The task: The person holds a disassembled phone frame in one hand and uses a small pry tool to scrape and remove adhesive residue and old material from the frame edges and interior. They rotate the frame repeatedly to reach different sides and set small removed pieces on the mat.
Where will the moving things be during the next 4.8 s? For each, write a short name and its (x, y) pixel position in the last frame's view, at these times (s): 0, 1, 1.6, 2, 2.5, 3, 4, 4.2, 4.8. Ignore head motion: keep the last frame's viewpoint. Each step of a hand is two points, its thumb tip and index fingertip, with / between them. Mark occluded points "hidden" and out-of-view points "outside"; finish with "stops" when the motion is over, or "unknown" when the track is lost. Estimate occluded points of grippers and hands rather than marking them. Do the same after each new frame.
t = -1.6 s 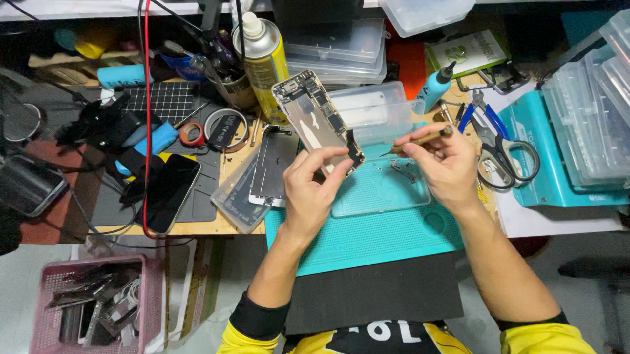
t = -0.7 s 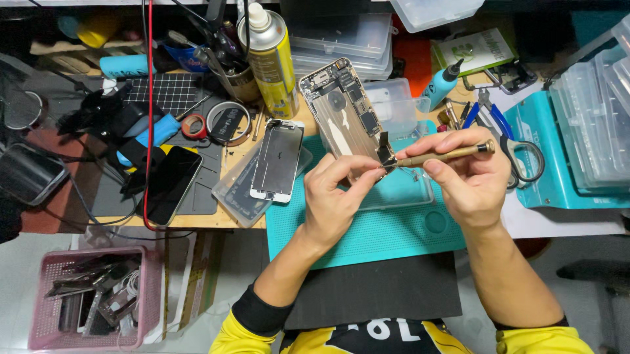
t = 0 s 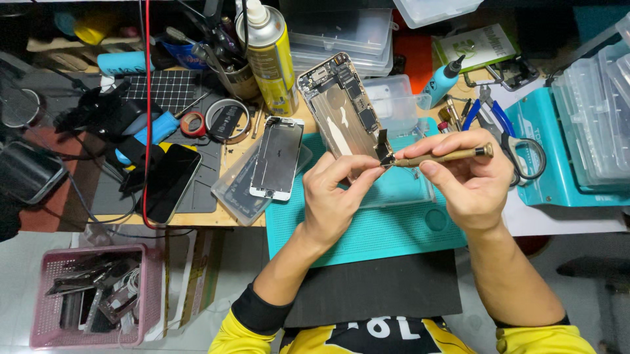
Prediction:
gold opened phone frame: (345, 112) (329, 112) (329, 111) (330, 110) (328, 100) (336, 102) (333, 122) (326, 123) (318, 121)
slim brass screwdriver tool: (443, 157) (424, 170) (424, 172) (421, 168) (424, 160) (415, 165) (425, 159) stops
left hand: (378, 170)/(372, 162) (352, 155)/(345, 135) (354, 155)/(347, 136) (354, 154)/(346, 135) (349, 144)/(342, 123) (348, 150)/(291, 111) (355, 157)/(365, 142) (346, 155)/(356, 140) (346, 162)/(353, 150)
right hand: (426, 164)/(441, 149) (405, 174)/(441, 147) (402, 175)/(435, 150) (390, 167)/(431, 143) (412, 159)/(428, 125) (396, 162)/(409, 139) (402, 160)/(423, 131) (411, 168)/(438, 128) (402, 166)/(432, 131)

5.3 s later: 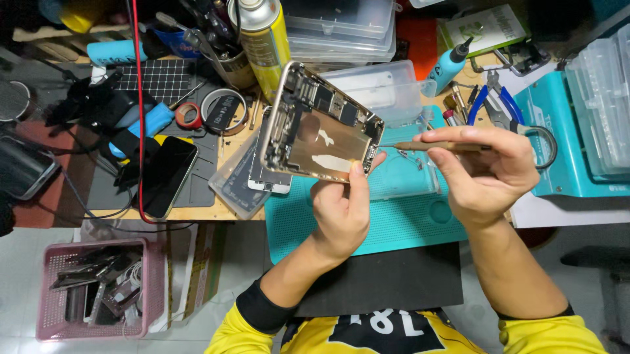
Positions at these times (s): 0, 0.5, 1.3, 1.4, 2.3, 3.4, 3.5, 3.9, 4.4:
gold opened phone frame: (323, 128) (345, 199) (338, 190) (332, 187) (306, 164) (316, 177) (318, 181) (311, 174) (312, 156)
slim brass screwdriver tool: (441, 146) (432, 159) (414, 158) (419, 160) (413, 166) (410, 167) (411, 168) (416, 167) (415, 161)
left hand: (361, 166)/(374, 164) (363, 178)/(358, 138) (361, 178)/(365, 147) (361, 179)/(372, 160) (352, 178)/(362, 162) (353, 176)/(359, 161) (353, 177)/(361, 164) (353, 176)/(360, 164) (347, 172)/(354, 164)
right hand: (429, 147)/(467, 126) (423, 157)/(419, 150) (420, 160)/(425, 148) (415, 166)/(426, 147) (412, 164)/(421, 154) (408, 166)/(416, 156) (407, 167)/(416, 156) (405, 166)/(411, 155) (400, 167)/(416, 144)

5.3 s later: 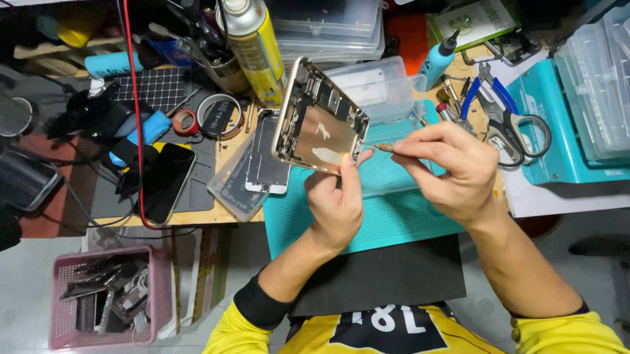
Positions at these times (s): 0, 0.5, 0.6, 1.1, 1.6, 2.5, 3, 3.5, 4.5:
gold opened phone frame: (321, 122) (318, 91) (292, 88) (282, 110) (284, 121) (332, 111) (330, 111) (328, 113) (298, 112)
slim brass screwdriver tool: (398, 149) (406, 138) (418, 147) (419, 154) (418, 155) (434, 178) (434, 179) (432, 179) (413, 176)
left hand: (351, 157)/(364, 156) (342, 134)/(351, 133) (322, 133)/(327, 145) (312, 153)/(264, 122) (331, 162)/(328, 149) (373, 180)/(368, 169) (372, 179)/(367, 173) (371, 181)/(364, 170) (341, 161)/(330, 142)
right hand: (399, 155)/(402, 145) (413, 143)/(417, 136) (414, 149)/(418, 141) (410, 159)/(412, 152) (410, 153)/(408, 144) (422, 176)/(413, 166) (420, 177)/(411, 167) (418, 177)/(409, 168) (398, 177)/(393, 163)

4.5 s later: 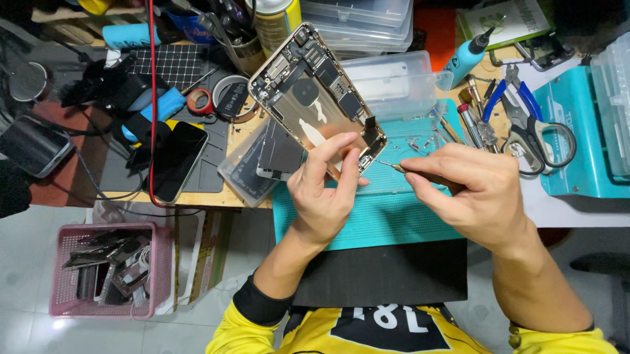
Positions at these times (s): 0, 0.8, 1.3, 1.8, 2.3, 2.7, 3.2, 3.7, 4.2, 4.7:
gold opened phone frame: (317, 100) (336, 110) (359, 113) (341, 108) (340, 108) (344, 105) (346, 99) (355, 95) (374, 97) (404, 78)
slim brass screwdriver tool: (428, 176) (418, 174) (421, 173) (418, 170) (412, 171) (417, 165) (419, 162) (420, 160) (430, 156) (443, 158)
left hand: (356, 154)/(347, 134) (362, 162)/(368, 149) (366, 165)/(379, 148) (362, 155)/(371, 141) (361, 155)/(370, 142) (365, 154)/(374, 140) (363, 146)/(375, 131) (365, 148)/(381, 129) (372, 150)/(397, 132) (392, 138)/(417, 107)
right hand: (412, 176)/(409, 161) (409, 174)/(406, 163) (402, 169)/(404, 156) (403, 167)/(405, 159) (397, 176)/(399, 161) (398, 172)/(406, 151) (396, 159)/(400, 144) (400, 159)/(407, 146) (409, 154)/(415, 144) (433, 159)/(433, 144)

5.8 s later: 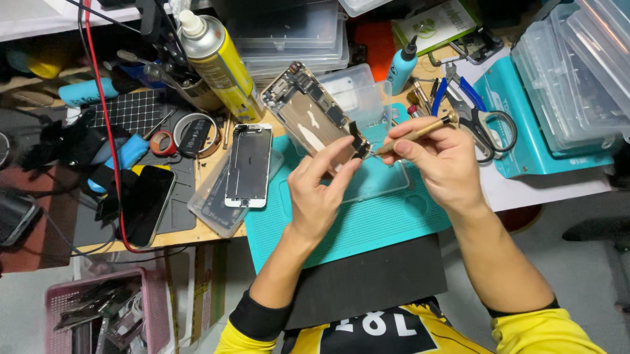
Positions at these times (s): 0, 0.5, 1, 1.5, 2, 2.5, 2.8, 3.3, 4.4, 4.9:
gold opened phone frame: (313, 116) (302, 122) (279, 135) (273, 150) (278, 147) (288, 144) (333, 139) (337, 139) (257, 140) (272, 138)
slim brass screwdriver tool: (411, 136) (428, 121) (400, 142) (398, 141) (390, 147) (411, 138) (424, 149) (432, 163) (398, 121) (387, 130)
left hand: (357, 165)/(347, 141) (332, 157)/(330, 149) (290, 162)/(226, 127) (284, 175)/(228, 142) (293, 169)/(288, 155) (314, 172)/(306, 158) (360, 177)/(347, 165) (363, 180)/(352, 173) (278, 164)/(269, 154) (291, 162)/(284, 152)
right hand: (401, 144)/(396, 133) (416, 126)/(412, 121) (388, 153)/(387, 146) (386, 150)/(385, 144) (379, 155)/(379, 150) (398, 148)/(396, 137) (408, 160)/(409, 152) (413, 174)/(416, 165) (386, 127)/(387, 126) (376, 142)/(378, 132)

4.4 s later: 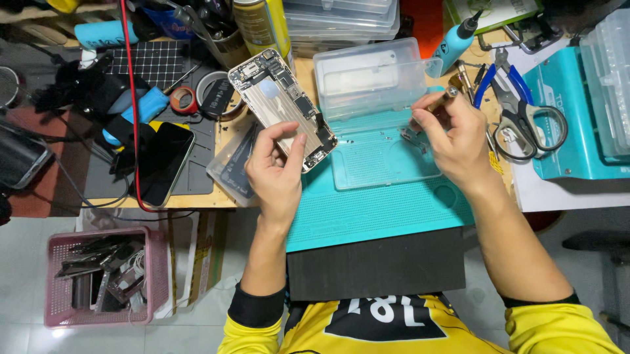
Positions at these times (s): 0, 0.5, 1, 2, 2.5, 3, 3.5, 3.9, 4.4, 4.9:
gold opened phone frame: (282, 109) (300, 108) (302, 109) (368, 113) (367, 113) (365, 112) (360, 109) (345, 95) (322, 119) (332, 133)
slim brass screwdriver tool: (433, 106) (418, 115) (405, 120) (464, 135) (466, 142) (465, 144) (462, 145) (482, 141) (490, 126) (470, 132)
left hand: (301, 137)/(294, 125) (316, 137)/(310, 125) (320, 137)/(313, 126) (388, 155)/(381, 145) (387, 156)/(382, 147) (386, 156)/(381, 149) (385, 156)/(381, 147) (355, 129)/(323, 92) (347, 130)/(362, 116) (364, 139)/(385, 132)
right hand: (420, 111)/(420, 109) (404, 126)/(408, 115) (394, 128)/(394, 120) (439, 148)/(466, 137) (441, 152)/(468, 142) (440, 154)/(465, 143) (434, 155)/(460, 134) (450, 145)/(496, 112) (461, 133)/(560, 100) (446, 132)/(539, 105)

